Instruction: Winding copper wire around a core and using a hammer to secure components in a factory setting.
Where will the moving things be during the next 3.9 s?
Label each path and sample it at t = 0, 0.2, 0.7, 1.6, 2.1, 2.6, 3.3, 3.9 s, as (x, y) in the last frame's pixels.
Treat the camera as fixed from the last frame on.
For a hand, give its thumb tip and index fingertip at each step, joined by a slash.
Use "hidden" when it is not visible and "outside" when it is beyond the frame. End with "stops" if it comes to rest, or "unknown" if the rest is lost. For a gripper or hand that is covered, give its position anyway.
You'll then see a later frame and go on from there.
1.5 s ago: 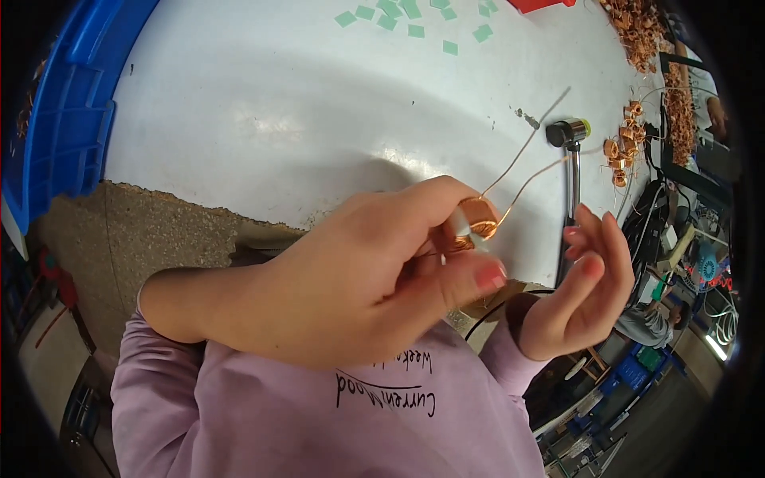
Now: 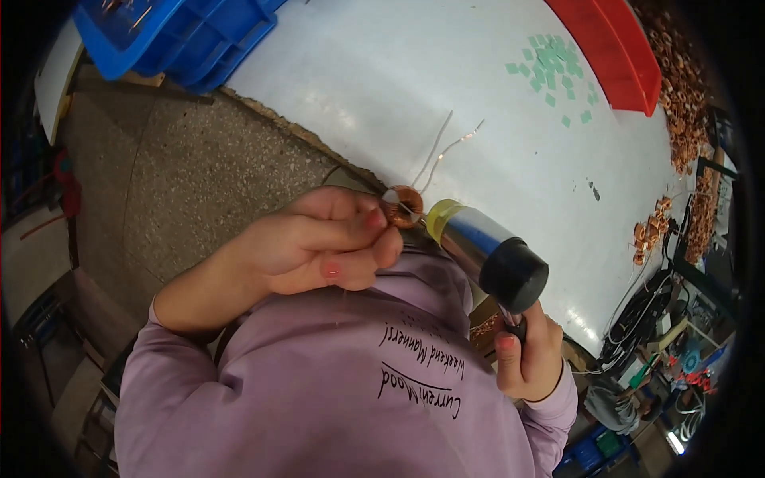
soft-faced hammer with black grip: (507, 293) (507, 283) (513, 280) (617, 275) (575, 250) (530, 233) (549, 257) (553, 228)
copper-wound ring coil: (403, 207) (421, 205) (429, 205) (431, 225) hidden hidden hidden hidden
copper-wound ring coil: hidden hidden hidden hidden hidden (668, 266) (668, 266) (634, 223)
left hand: (371, 228)/(404, 223) (394, 229)/(418, 217) (416, 221)/(426, 222) (419, 243)/(410, 249) unknown
right hand: (495, 336)/(504, 313) (497, 319)/(505, 304) (522, 320)/(521, 307) (584, 314)/(561, 310) (574, 303)/(552, 300) (548, 294)/(561, 292) (571, 343)/(579, 336) (569, 366)/(573, 362)

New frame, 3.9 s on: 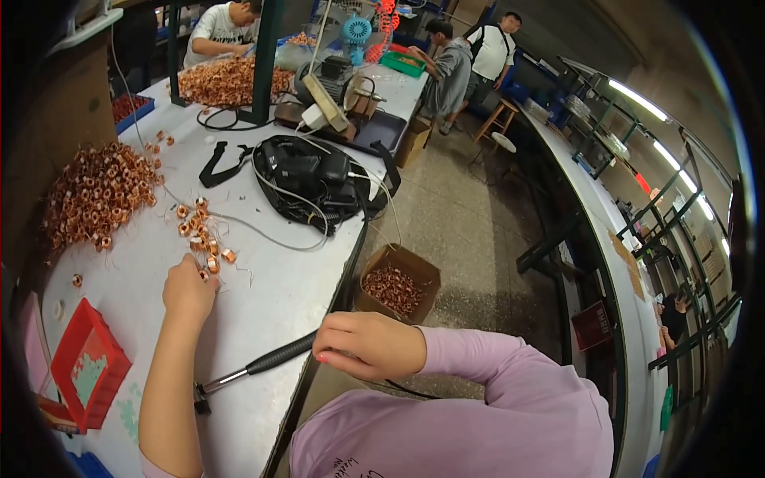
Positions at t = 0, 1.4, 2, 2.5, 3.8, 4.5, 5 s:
copper-wound ring coil: (202, 275) (271, 449) (268, 459) (270, 454) (232, 468) (224, 474) (246, 456)
left hand: (206, 281)/(197, 278) (256, 460)/(258, 428) (272, 474)/(265, 444) (263, 467)/(265, 436) outside/(205, 447) outside/(204, 462) (239, 471)/(212, 444)
right hand: (328, 358)/(322, 355) (233, 419)/(233, 429) (261, 442)/(262, 432) (276, 463)/(295, 463) (246, 461)/(235, 457) outside (282, 468)/(269, 469)

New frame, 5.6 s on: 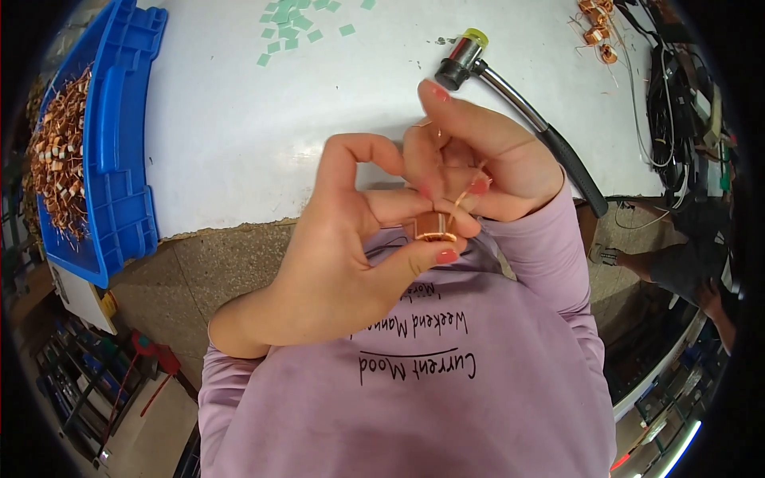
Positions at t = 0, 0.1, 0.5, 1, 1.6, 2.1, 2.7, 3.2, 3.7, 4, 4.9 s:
copper-wound ring coil: (435, 227) (436, 227) (425, 235) (375, 222) (316, 90) (314, 95) (357, 75) (441, 163) (441, 195) (356, 207) (280, 137)
left hand: (446, 244)/(401, 159) (446, 248)/(400, 172) (427, 248)/(384, 200) (398, 221)/(387, 177) (306, 123)/(350, 72) (300, 85)/(331, 60) (351, 79)/(329, 23) (452, 190)/(463, 109) (441, 217)/(448, 204) (356, 216)/(375, 200) (278, 144)/(318, 132)
right hand: (425, 81)/(419, 175) (427, 87)/(436, 173) (516, 135)/(495, 198) (468, 78)/(429, 94) (388, 153)/(350, 151) (363, 167)/(348, 144) (424, 175)/(400, 155) (488, 138)/(459, 149) (505, 128)/(483, 160) (594, 23)/(579, 24) outside

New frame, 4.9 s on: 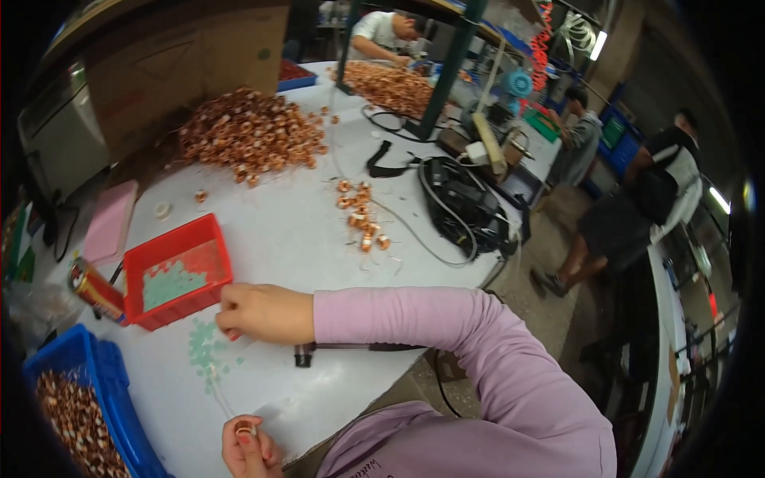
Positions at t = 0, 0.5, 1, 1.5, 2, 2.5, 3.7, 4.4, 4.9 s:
copper-wound ring coil: (245, 429) (248, 426) (250, 423) (279, 406) hidden hidden (297, 407) (288, 404) (313, 401)
small pale green spacer: hidden hidden hidden hidden hidden hidden (450, 76) (367, 319) (337, 396)
left hand: (247, 433)/(261, 420) (253, 429)/(269, 426) (251, 461)/(262, 457) (282, 417)/(296, 401) (449, 341)/(459, 323) (403, 380)/(418, 368) (303, 413)/(313, 400) (293, 412)/(301, 395) (314, 412)/(330, 404)
right hand: (238, 331)/(239, 328) (319, 359)/(307, 347) (382, 374)/(366, 374) (322, 382)/(307, 379) (448, 448)/(472, 452) (675, 358)/(658, 372) (459, 97)/(447, 86) (366, 435)/(360, 436) (346, 400)/(338, 395)

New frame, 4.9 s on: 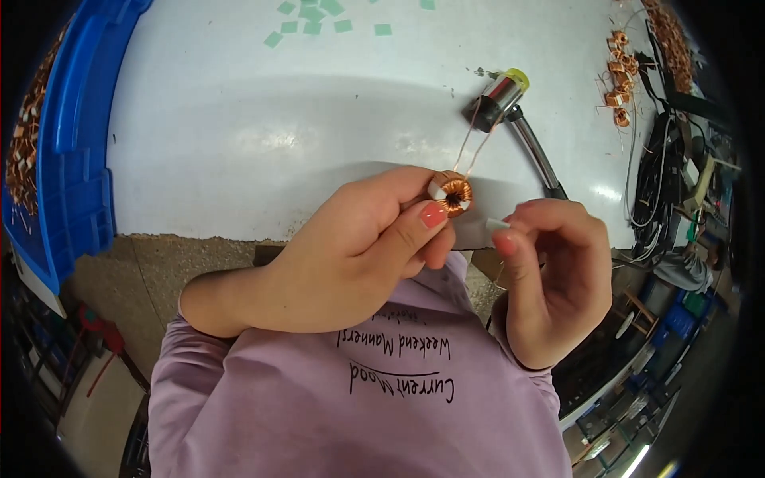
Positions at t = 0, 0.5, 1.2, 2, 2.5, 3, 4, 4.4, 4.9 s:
soft-faced hammer with black grip: (537, 155) (537, 155) (537, 155) (535, 179) (684, 211) (394, 265) (401, 284) (433, 316) (368, 245)
copper-wound ring coil: (451, 194) (455, 202) (464, 201) (319, 177) (270, 197) (230, 241) (259, 218) stops
small pale green spacer: (497, 225) (471, 217) (464, 213) hidden hidden hidden (261, 218) (265, 213) hidden
left hand: (438, 213)/(466, 220) (438, 229)/(465, 215) (437, 234)/(469, 207) (324, 175)/(353, 187) (268, 195)/(302, 205) (229, 264)/(257, 240) (260, 238)/(275, 238) (264, 231)/(286, 241) (263, 235)/(288, 241)
right hand: (499, 240)/(508, 230) (474, 237)/(481, 220) (480, 224)/(468, 220) (533, 186)/(555, 169) (663, 238)/(646, 185) (416, 316)/(394, 301) (402, 320)/(428, 304) (415, 336)/(442, 307) (411, 294)/(435, 291)

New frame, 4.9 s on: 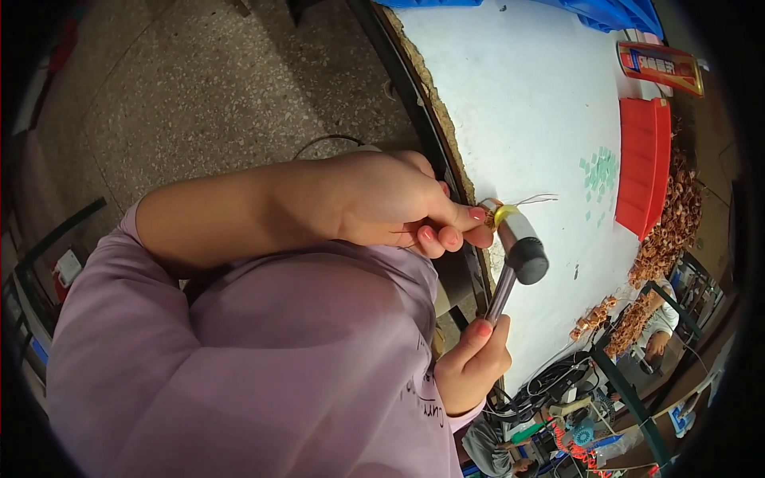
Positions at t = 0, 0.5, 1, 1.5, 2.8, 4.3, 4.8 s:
soft-faced hammer with black grip: (502, 293) (514, 336) (536, 327) (511, 338) (508, 321) (550, 321) (561, 312)
copper-wound ring coil: (489, 214) (487, 227) (428, 201) hidden hidden hidden hidden
left hand: (478, 222)/(477, 242) (473, 225)/(470, 250) (431, 217)/(446, 198) unknown
right hand: (495, 337)/(477, 342) (473, 330)/(468, 339) (523, 357)/(509, 346) (501, 355)/(497, 349) (499, 341)/(492, 335) (510, 341)/(534, 336) (519, 325)/(549, 325)

